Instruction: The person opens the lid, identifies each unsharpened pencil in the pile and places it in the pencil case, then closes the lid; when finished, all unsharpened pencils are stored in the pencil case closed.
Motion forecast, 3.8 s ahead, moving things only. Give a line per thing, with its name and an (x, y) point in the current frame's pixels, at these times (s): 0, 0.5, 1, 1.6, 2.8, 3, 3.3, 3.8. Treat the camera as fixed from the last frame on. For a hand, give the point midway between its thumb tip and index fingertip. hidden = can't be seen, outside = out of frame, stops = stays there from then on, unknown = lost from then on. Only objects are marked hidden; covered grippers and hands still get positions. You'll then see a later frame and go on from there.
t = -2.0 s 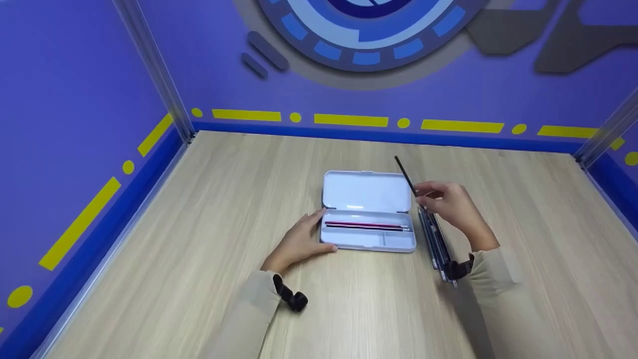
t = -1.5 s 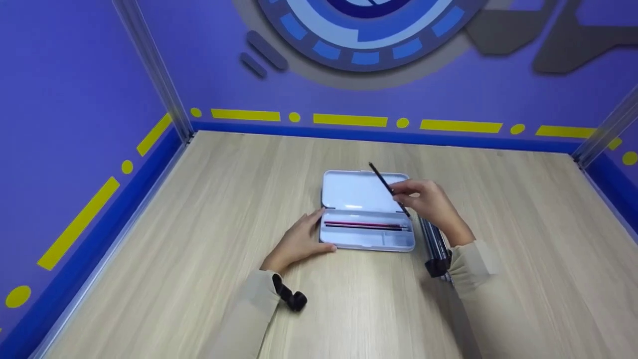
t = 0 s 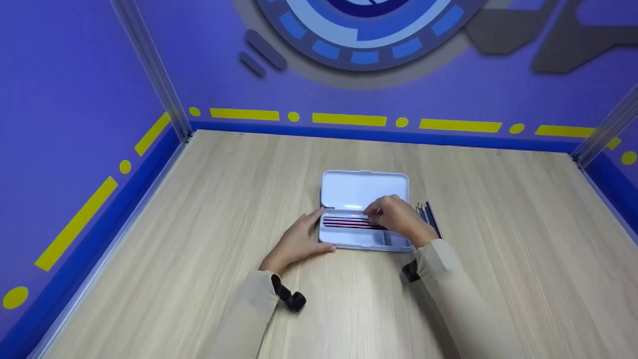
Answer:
right hand: (369, 221) (379, 218) (410, 213) (435, 222) (444, 240) stops

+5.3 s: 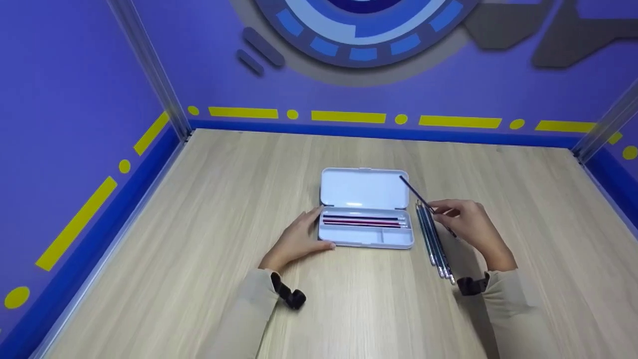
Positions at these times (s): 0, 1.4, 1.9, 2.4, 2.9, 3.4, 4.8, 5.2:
dark red unsharpened pencil: (428, 206) (366, 206) (361, 210) (363, 217) stops
black and silver striped unsharpened pencil: (439, 243) (439, 243) (439, 243) (439, 243) (439, 243) (439, 243) (447, 227) (426, 203)
right hand: (435, 215) (373, 212) (369, 216) (372, 218) (390, 214) (429, 221) (442, 219) (426, 205)

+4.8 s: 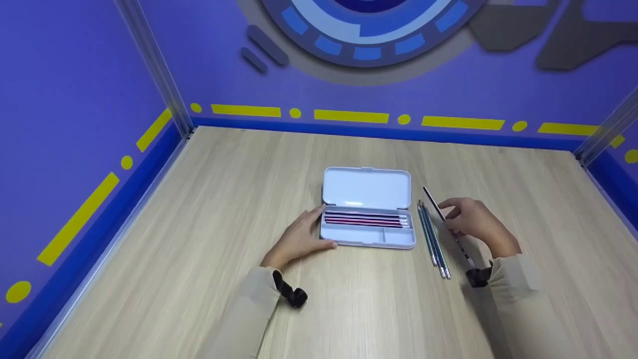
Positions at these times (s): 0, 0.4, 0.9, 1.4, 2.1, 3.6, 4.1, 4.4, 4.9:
black and silver striped unsharpened pencil: (449, 227) (429, 203) (402, 195) (378, 201) (366, 215) stops
right hand: (444, 219) (429, 205) (401, 198) (376, 205) (368, 217) (390, 184) (381, 177) (376, 177) (376, 177)

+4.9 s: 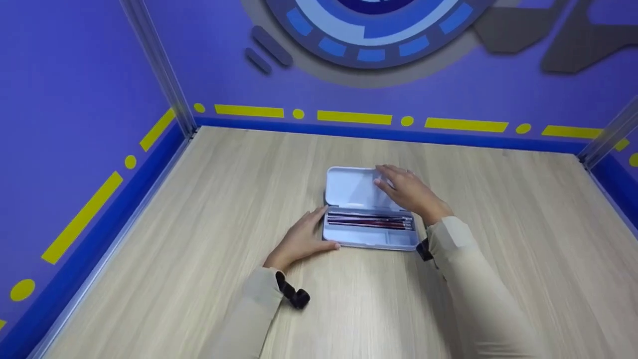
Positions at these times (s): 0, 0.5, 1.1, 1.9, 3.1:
white pencil case with hinged lid: (371, 207) (371, 209) (370, 217) (369, 226) (370, 227)
right hand: (379, 179) (380, 182) (377, 199) (375, 230) (374, 241)

